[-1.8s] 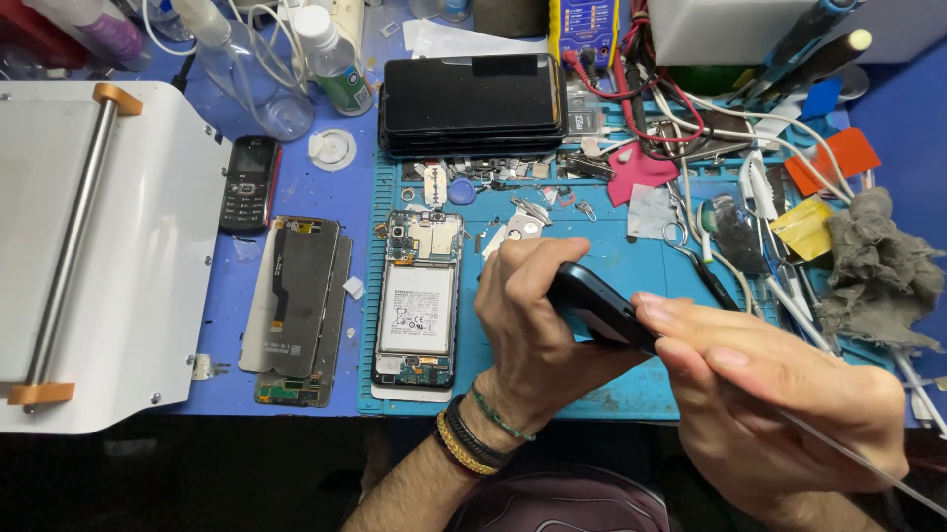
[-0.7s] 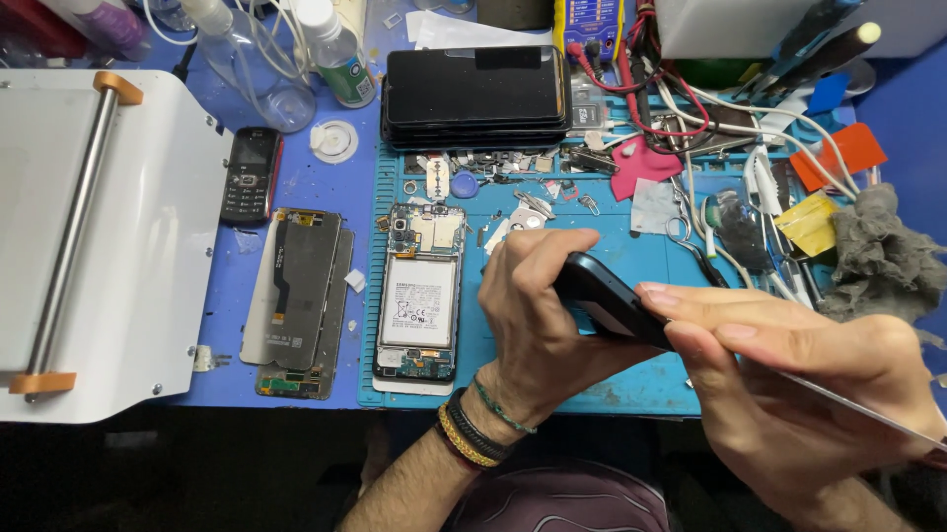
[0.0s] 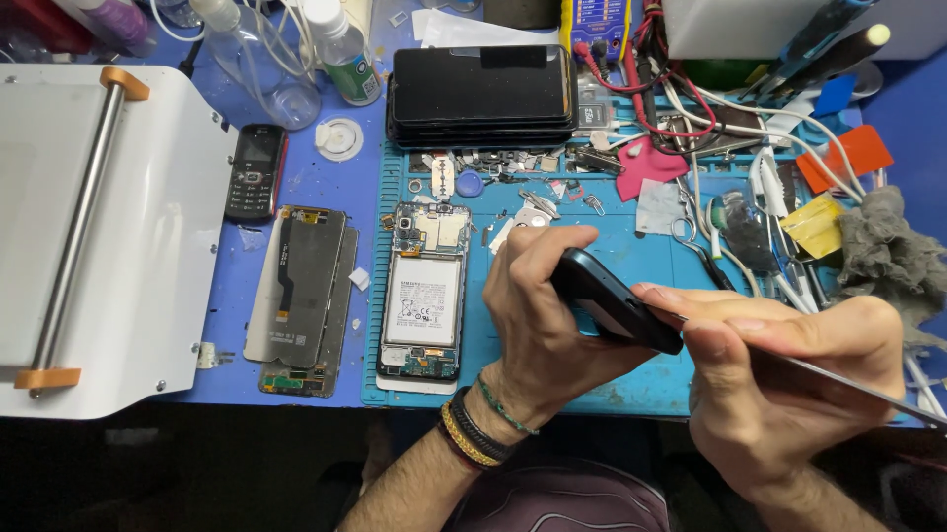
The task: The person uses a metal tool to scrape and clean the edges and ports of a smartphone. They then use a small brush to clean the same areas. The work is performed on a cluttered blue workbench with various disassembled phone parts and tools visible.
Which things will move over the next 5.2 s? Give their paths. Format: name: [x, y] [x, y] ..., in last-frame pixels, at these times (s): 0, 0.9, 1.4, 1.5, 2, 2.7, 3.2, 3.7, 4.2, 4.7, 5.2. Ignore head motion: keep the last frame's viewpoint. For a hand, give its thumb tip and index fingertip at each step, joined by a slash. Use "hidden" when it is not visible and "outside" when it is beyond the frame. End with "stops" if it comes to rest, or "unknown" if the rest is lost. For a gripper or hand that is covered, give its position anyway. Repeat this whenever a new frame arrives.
dark blue smartphone: [616, 300] [637, 306] [656, 291] [651, 299] [634, 307] [620, 311] [620, 304] [622, 313] [601, 293] [579, 263] [637, 305]
thin flat metal tool: [811, 368] [837, 366] [863, 241] [858, 235] [846, 267] [866, 283] [848, 313] [819, 312] [882, 341] [745, 408] [887, 330]
left hand: [678, 311]/[581, 229] [703, 323]/[615, 223] [681, 357]/[693, 179] [669, 366]/[712, 200] [648, 358]/[725, 243] [667, 349]/[693, 289] [658, 339]/[693, 288] [665, 354]/[694, 305] [655, 325]/[683, 274] [640, 289]/[655, 226] [677, 356]/[689, 298]
right hand: [699, 328]/[768, 315] [690, 335]/[721, 335] [726, 276]/[789, 251] [725, 275]/[797, 231] [700, 300]/[744, 268] [691, 319]/[752, 278] [693, 317]/[770, 286] [741, 324]/[796, 293] [802, 319]/[830, 310] [695, 393]/[695, 380] [829, 316]/[863, 288]

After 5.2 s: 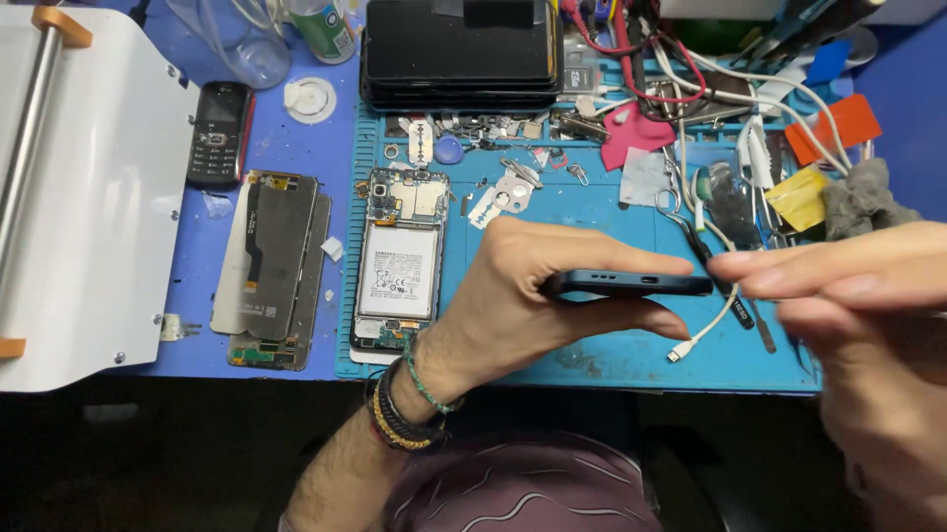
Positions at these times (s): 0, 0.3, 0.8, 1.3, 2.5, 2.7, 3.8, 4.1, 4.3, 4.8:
dark blue smartphone: [627, 285] [626, 288] [620, 289] [608, 280] [602, 266] [599, 262] [626, 282] [623, 280] [614, 271] [604, 262]
thin flat metal tool: [880, 313] [867, 314] [850, 313] [813, 314] [726, 370] [720, 406] [829, 275] [834, 268] [816, 270] [797, 279]
left hand: [666, 338]/[681, 278] [664, 337]/[676, 283] [661, 336]/[668, 287] [656, 331]/[663, 282] [644, 306]/[651, 265] [640, 302]/[648, 260] [659, 325]/[671, 279] [661, 321]/[670, 279] [655, 312]/[664, 269] [648, 303]/[655, 262]
right hand: [822, 298]/[859, 270] [735, 302]/[795, 274] [704, 306]/[755, 274] [684, 297]/[724, 289] [676, 309]/[678, 291] [668, 343]/[654, 321] [729, 284]/[755, 273] [708, 287]/[736, 270] [692, 277]/[757, 247] [682, 263]/[732, 265]

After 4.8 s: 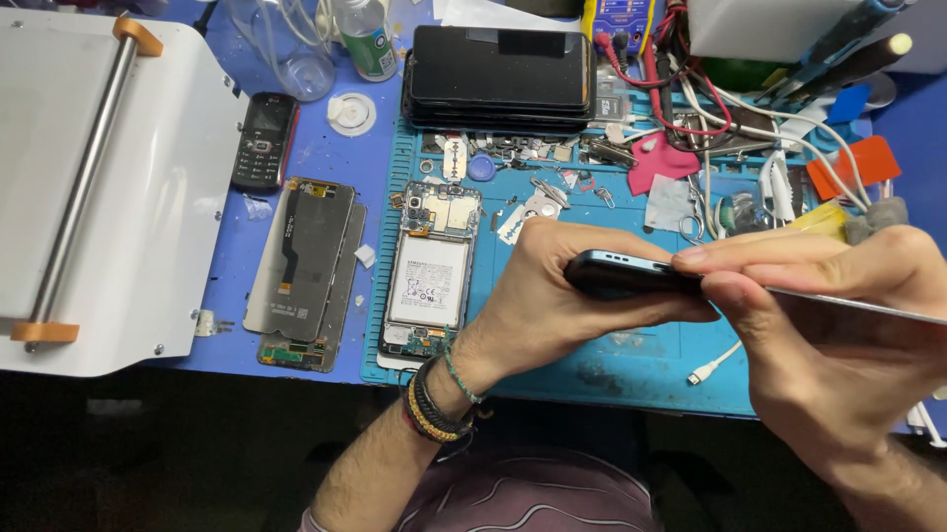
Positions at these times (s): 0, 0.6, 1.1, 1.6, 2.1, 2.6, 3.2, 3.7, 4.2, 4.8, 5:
dark blue smartphone: [635, 275] [629, 282] [632, 283] [642, 299] [651, 310] [646, 305] [640, 300] [639, 300] [646, 303] stops
thin flat metal tool: [823, 299] [820, 351] [871, 312] [774, 417] [853, 332] [863, 359] [824, 318] [822, 326] [827, 326] [836, 340] [831, 321]
left hand: [677, 315]/[686, 276] [668, 320]/[677, 282] [675, 329]/[683, 288] [680, 339]/[696, 298] [687, 352]/[701, 308] [684, 350]/[698, 308] [675, 340]/[687, 305] [676, 341]/[683, 305] [682, 348]/[690, 305] [682, 344]/[695, 306] [687, 349]/[694, 311]
right hand: [710, 280]/[759, 284] [715, 297]/[753, 298] [788, 269]/[823, 273] [691, 392]/[682, 366] [743, 325]/[779, 300] [728, 337]/[783, 299] [721, 308]/[749, 296] [732, 313]/[779, 289] [745, 309]/[787, 291] [733, 317]/[791, 297] [735, 309]/[778, 290]

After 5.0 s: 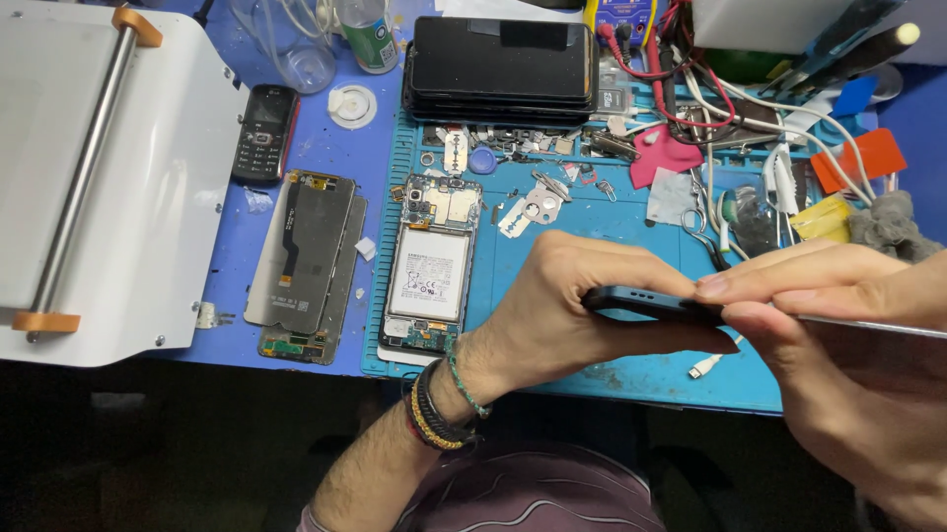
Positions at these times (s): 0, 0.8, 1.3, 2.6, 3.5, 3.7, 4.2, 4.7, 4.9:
dark blue smartphone: [656, 306] [657, 318] [674, 315] [676, 326] [661, 300] [672, 309] [637, 285] [554, 260] [540, 258]
thin flat metal tool: [843, 322] [875, 352] hidden [894, 338] [847, 323] [847, 317] [772, 282] [731, 262] [663, 308]
left hand: [695, 349]/[704, 311] [693, 377]/[712, 339] [699, 368]/[726, 330] [699, 369]/[743, 322] [685, 345]/[717, 296] [691, 352]/[722, 301] [671, 326]/[699, 275] [599, 270]/[597, 189] [586, 276]/[583, 209]
right hand: [744, 309]/[790, 290] [726, 365]/[757, 374] [941, 239]/[886, 255] [782, 337]/[830, 311] [763, 306]/[806, 289] [780, 302]/[806, 289] [755, 283]/[794, 279] [711, 352]/[710, 299] [715, 380]/[708, 328]

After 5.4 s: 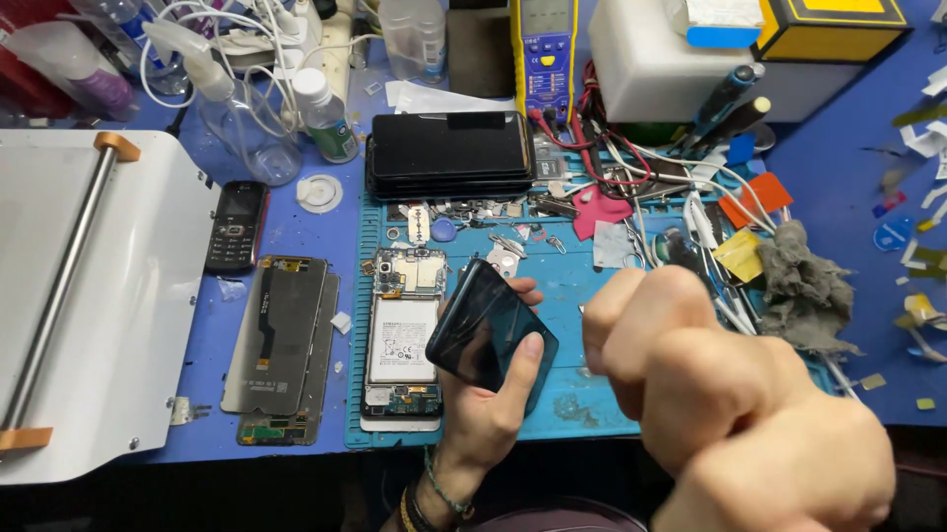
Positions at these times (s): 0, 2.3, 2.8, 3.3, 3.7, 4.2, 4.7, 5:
dark blue smartphone: [491, 331] [559, 330] [561, 331] [550, 315] [543, 312] [583, 318] [605, 315] [612, 314]
thin flat metal tool: hidden [628, 355] [628, 355] [628, 355] [616, 338] [689, 307] [774, 298] [779, 305]
left hand: [536, 342]/[528, 291] [582, 337]/[572, 285] [584, 341]/[575, 289] [578, 345]/[566, 269] [600, 358]/[578, 247] [613, 364]/[624, 310] [654, 349]/[632, 313] [662, 349]/[641, 313]

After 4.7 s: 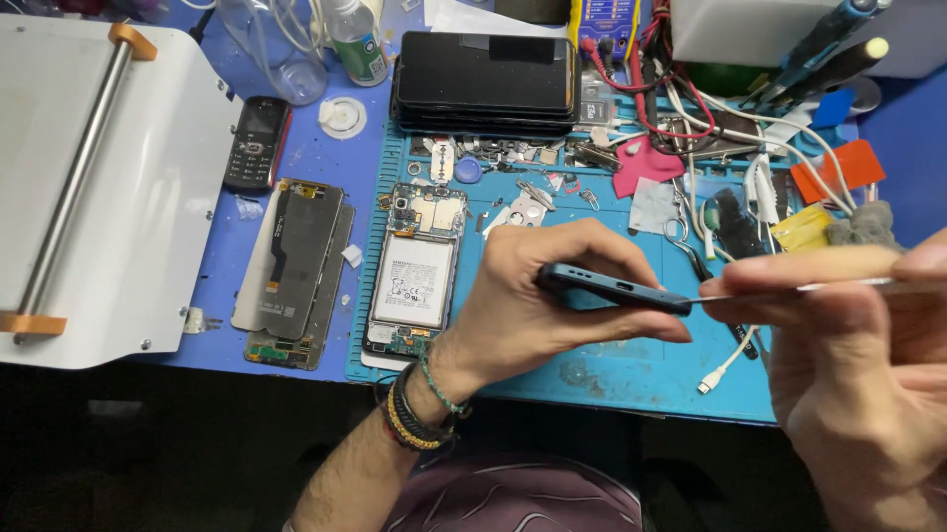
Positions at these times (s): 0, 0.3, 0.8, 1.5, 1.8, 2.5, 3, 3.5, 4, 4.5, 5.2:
dark blue smartphone: [614, 288] [622, 288] [626, 294] [628, 303] [628, 299] [626, 298] [626, 298] [619, 289] [615, 294] [620, 289] [621, 287]
thin flat metal tool: [821, 288] [827, 297] [808, 327] [829, 327] [831, 323] [835, 352] [849, 353] [861, 311] [837, 326] [831, 311] [841, 297]
left hand: [666, 332]/[646, 289] [675, 332]/[656, 291] [671, 331]/[662, 294] [679, 343]/[665, 301] [673, 331]/[660, 295] [670, 338]/[656, 292] [669, 337]/[655, 295] [667, 328]/[630, 302] [663, 330]/[622, 307] [664, 327]/[626, 305] [669, 328]/[646, 297]
right hand: [851, 291]/[897, 256] [738, 288]/[803, 270] [716, 313]/[763, 297] [710, 323]/[744, 286] [708, 304]/[737, 294] [724, 305]/[737, 317] [713, 326]/[779, 294] [689, 316]/[750, 291] [686, 321]/[757, 294] [713, 298]/[794, 272] [731, 299]/[754, 282]

